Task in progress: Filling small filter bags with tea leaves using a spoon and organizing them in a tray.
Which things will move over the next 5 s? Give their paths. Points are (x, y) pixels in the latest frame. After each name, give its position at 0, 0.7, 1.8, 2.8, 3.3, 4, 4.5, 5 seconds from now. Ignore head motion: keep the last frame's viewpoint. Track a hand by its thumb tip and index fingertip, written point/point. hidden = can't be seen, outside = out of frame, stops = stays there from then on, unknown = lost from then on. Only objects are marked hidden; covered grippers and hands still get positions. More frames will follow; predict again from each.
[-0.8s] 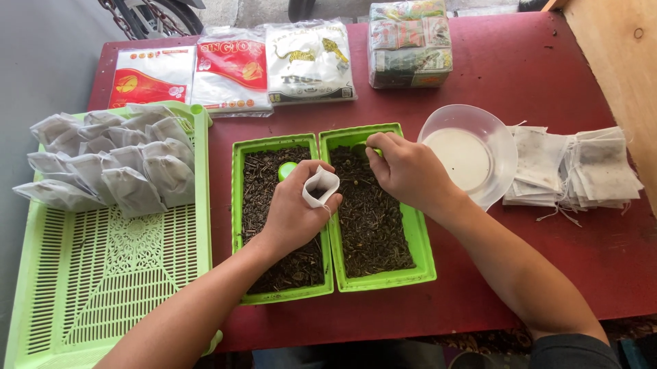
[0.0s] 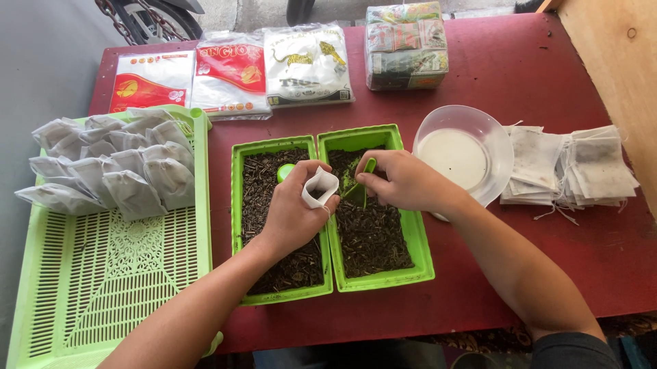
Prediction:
green plastic soup spoon: (358, 182) (354, 184) (386, 174) (381, 180) (380, 179) (377, 152) (362, 164) (341, 174)
left hand: (335, 198)/(328, 170) (336, 197)/(326, 169) (334, 196)/(328, 172) (334, 197)/(329, 172) (335, 198)/(330, 173) (338, 193)/(330, 174) (348, 201)/(334, 175) (350, 202)/(334, 179)
right hand: (363, 178)/(361, 184) (350, 173)/(360, 187) (388, 140)/(390, 157) (381, 146)/(384, 160) (382, 143)/(383, 160) (393, 115)/(388, 127) (379, 131)/(373, 140) (352, 163)/(351, 165)

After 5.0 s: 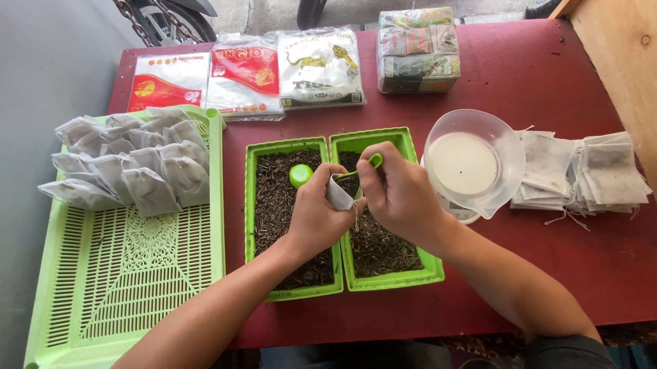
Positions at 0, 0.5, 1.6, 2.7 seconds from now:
small white filter bag: (339, 193) (324, 188) (319, 185) (328, 187)
green plastic soup spoon: (354, 174) (339, 188) (357, 173) (375, 164)
left hand: (361, 202)/(345, 179) (346, 189)/(338, 175) (350, 178)/(345, 178) (348, 187)/(344, 184)
right hand: (364, 164)/(363, 166) (347, 209)/(340, 197) (371, 200)/(364, 183) (377, 149)/(379, 151)

